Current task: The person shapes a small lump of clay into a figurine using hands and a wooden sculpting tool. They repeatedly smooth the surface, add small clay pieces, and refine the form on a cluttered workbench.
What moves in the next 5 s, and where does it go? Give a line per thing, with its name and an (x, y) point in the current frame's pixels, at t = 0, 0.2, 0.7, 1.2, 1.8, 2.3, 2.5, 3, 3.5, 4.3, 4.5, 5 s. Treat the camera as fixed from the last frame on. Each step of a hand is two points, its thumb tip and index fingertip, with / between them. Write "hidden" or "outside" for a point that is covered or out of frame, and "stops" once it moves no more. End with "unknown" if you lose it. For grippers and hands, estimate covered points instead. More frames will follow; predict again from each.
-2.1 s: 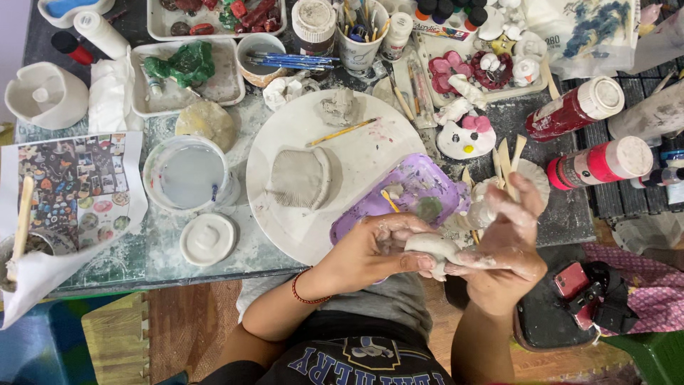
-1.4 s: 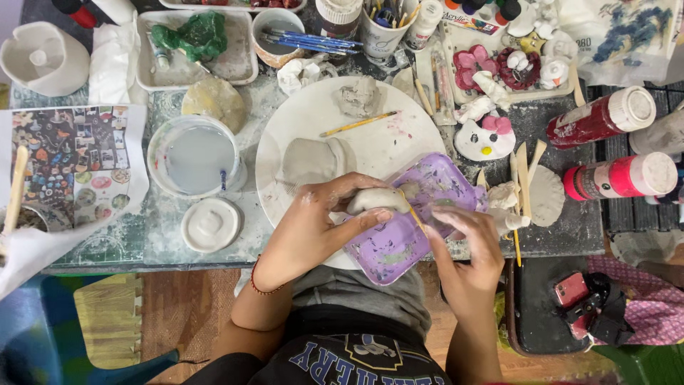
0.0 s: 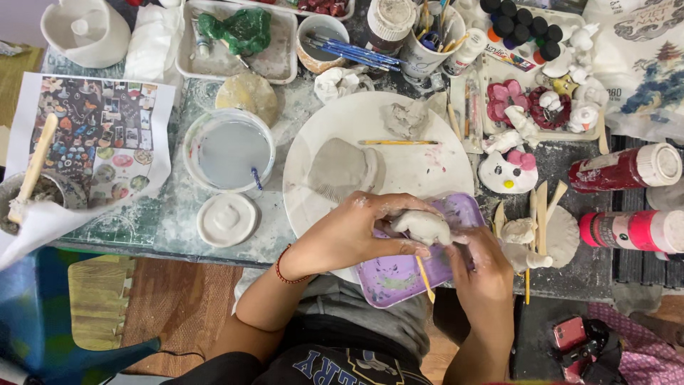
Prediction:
grey clay figurine: (421, 226) (422, 227) (420, 223) (421, 221) (418, 178) (467, 59) (456, 71) (438, 72) (450, 85) (474, 114) (470, 118) (473, 91)
small grey clay scrap: (462, 252) (462, 252) (461, 251) (463, 249) (445, 203) (425, 245) stops
left hand: (418, 258)/(435, 216) (418, 258)/(435, 216) (420, 251)/(435, 212) (420, 248)/(437, 208) (420, 209)/(429, 164) (468, 104)/(487, 9) (460, 107)/(445, 53) (440, 127)/(440, 50) (454, 145)/(477, 47) (459, 171)/(497, 78) (446, 173)/(491, 78) (451, 143)/(506, 56)
right hand: (449, 244)/(455, 232) (451, 239)/(455, 227) (444, 239)/(456, 231) (442, 240)/(451, 226) (445, 203)/(457, 195) (666, 88)/(664, 50) (611, 109)/(614, 84) (547, 141)/(559, 139) (554, 102)/(536, 93) (608, 88)/(589, 76) (610, 93)/(576, 78) (530, 119)/(556, 97)

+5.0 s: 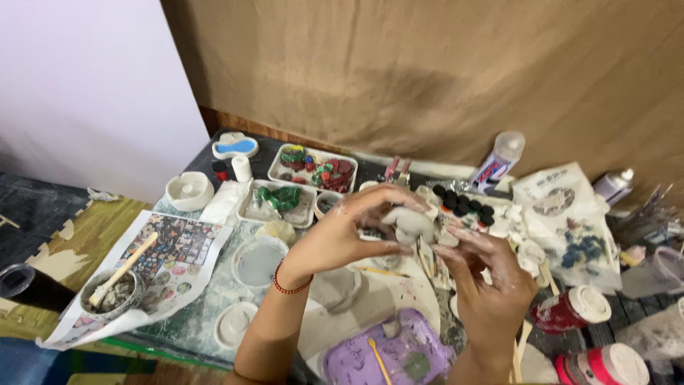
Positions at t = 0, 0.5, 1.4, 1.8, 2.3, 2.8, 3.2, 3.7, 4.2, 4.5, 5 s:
grey clay figurine: (411, 225) (400, 225) (417, 271) (424, 255) (400, 235) (406, 246) (403, 249) (400, 242) (399, 250) (397, 252) (396, 242)
yellow sculpting tool: (381, 361) (381, 361) (390, 372) (519, 314) (513, 266) (486, 240) (483, 235) (493, 231) (471, 240) (477, 247) (472, 235)
left hand: (406, 253)/(421, 209) (395, 252)/(412, 209) (405, 291)/(431, 257) (415, 290)/(439, 240) (390, 268)/(413, 221) (389, 279)/(422, 231) (383, 281)/(422, 234) (380, 274)/(416, 226) (378, 279)/(417, 232) (374, 282)/(413, 235) (377, 272)/(415, 229)
right hand: (452, 246)/(462, 234) (459, 273)/(466, 267) outside/(393, 375) (548, 316)/(525, 310) (497, 262)/(497, 260) (483, 236)/(471, 236) (478, 232)/(467, 233) (484, 232)/(479, 231) (464, 243)/(458, 238) (472, 245)/(465, 241) (465, 236)/(460, 234)

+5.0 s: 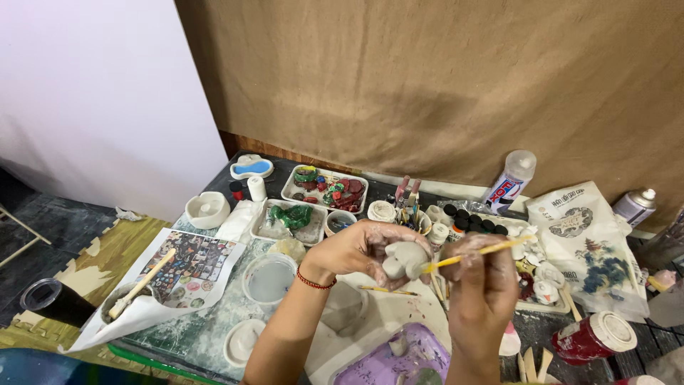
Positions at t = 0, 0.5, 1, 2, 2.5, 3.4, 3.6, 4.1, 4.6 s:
grey clay figurine: (405, 260) (398, 256) (402, 255) (402, 277) (393, 270) (441, 268) (445, 273) (438, 244) (395, 228)
yellow sculpting tool: (478, 252) (495, 253) (480, 266) (493, 259) (461, 274) (389, 349) stops
small clear spray bottle: outside outside outside outside outside outside outside (533, 334) (470, 287)
left hand: (386, 290)/(423, 248) (367, 278)/(421, 251) (375, 280)/(424, 241) (376, 306)/(419, 265) (368, 299)/(413, 256) (438, 298)/(454, 256) (438, 298)/(454, 256) (444, 273)/(443, 216) (404, 251)/(391, 204)
right hand: (471, 253)/(466, 251) (492, 253)/(486, 249) (477, 261)/(473, 257) (487, 254)/(478, 255) (461, 271)/(458, 264) (486, 382)/(524, 359) outside/(525, 375) (537, 327)/(589, 290) (474, 288)/(493, 227)

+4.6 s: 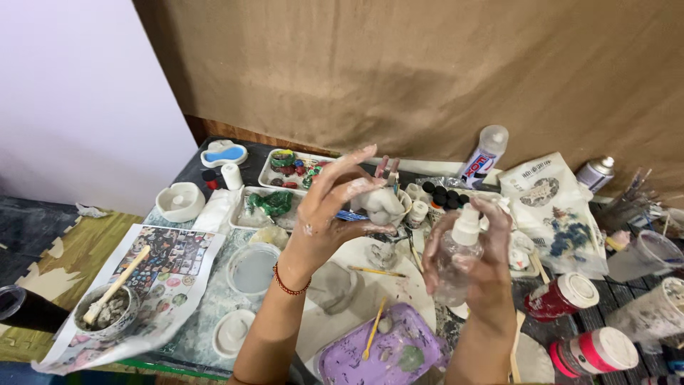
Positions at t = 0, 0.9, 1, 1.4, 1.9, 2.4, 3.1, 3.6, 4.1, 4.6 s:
grey clay figurine: (381, 205) (392, 202) (393, 202) (395, 201) (389, 201) (391, 207) (407, 216) (406, 223) (417, 228) (420, 228)
small clear spray bottle: (457, 260) (490, 257) (494, 261) (492, 248) (401, 239) (376, 269) stops
left hand: (389, 228)/(375, 181) (385, 226)/(395, 183) (382, 226)/(393, 184) (384, 222)/(391, 180) (389, 226)/(390, 180) (386, 233)/(395, 187) (400, 243)/(403, 191) (399, 250)/(408, 204) (407, 254)/(418, 209) (412, 250)/(420, 205)
right hand: (459, 260)/(476, 200) (463, 255)/(512, 237) (472, 254)/(522, 242) (471, 251)/(517, 229) (398, 264)/(409, 217) (401, 286)/(424, 245) (446, 270)/(455, 258) (457, 240)/(463, 228) (466, 231)/(470, 228) (476, 238)/(473, 241)

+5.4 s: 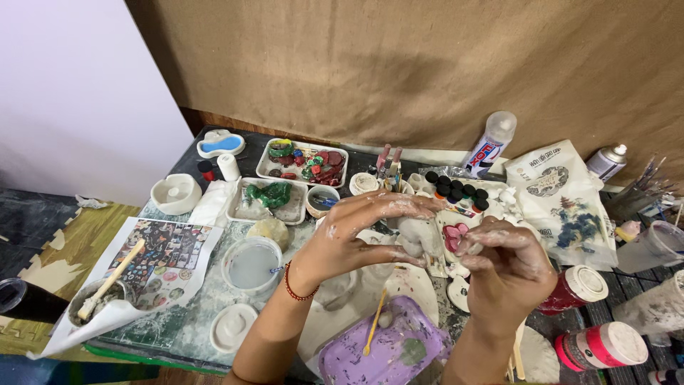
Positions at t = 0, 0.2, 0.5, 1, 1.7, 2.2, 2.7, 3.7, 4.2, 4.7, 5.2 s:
grey clay figurine: (420, 236) (419, 240) (425, 242) (425, 236) (429, 226) (431, 230) (426, 227) (423, 237) (421, 243) (399, 245) (412, 273)
left hand: (410, 264)/(422, 212) (407, 268)/(426, 218) (412, 265)/(431, 219) (415, 253)/(430, 211) (426, 255)/(423, 197) (424, 255)/(428, 203) (423, 258)/(421, 200) (413, 238)/(423, 218) (419, 246)/(430, 223) (391, 272)/(407, 221) (400, 302)/(413, 252)
right hand: (465, 253)/(484, 245) (447, 262)/(466, 249) (445, 259)/(462, 246) (442, 253)/(446, 232) (440, 234)/(460, 222) (435, 249)/(460, 225) (496, 271)/(472, 228) (434, 257)/(449, 240) (435, 273)/(452, 248) (406, 335)/(401, 319) (380, 338)/(370, 328)

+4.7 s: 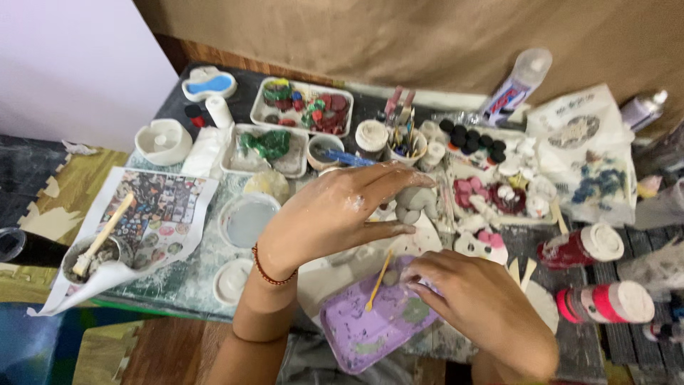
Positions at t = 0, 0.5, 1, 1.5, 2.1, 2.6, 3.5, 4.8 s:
grey clay figurine: (415, 202) (426, 233) (437, 185) (427, 181) (440, 197) (449, 222) (449, 217) (444, 222)
yellow sculpting tool: (378, 280) (374, 287) (538, 220) (617, 277) (538, 303) (547, 267) (536, 259) (527, 250)
left hand: (404, 232)/(426, 175) (411, 264)/(429, 210) (419, 219)/(438, 151) (432, 215)/(429, 159) (446, 232)/(448, 171) (446, 259)/(452, 210) (442, 256)/(459, 204) (433, 259)/(455, 202)
right hand: (414, 293)/(409, 276) (385, 292)/(374, 282) (523, 245)/(561, 209) (548, 238)/(534, 224) (495, 242)/(533, 244) (507, 236)/(519, 243) (496, 229)/(512, 233) (492, 222)/(519, 217)

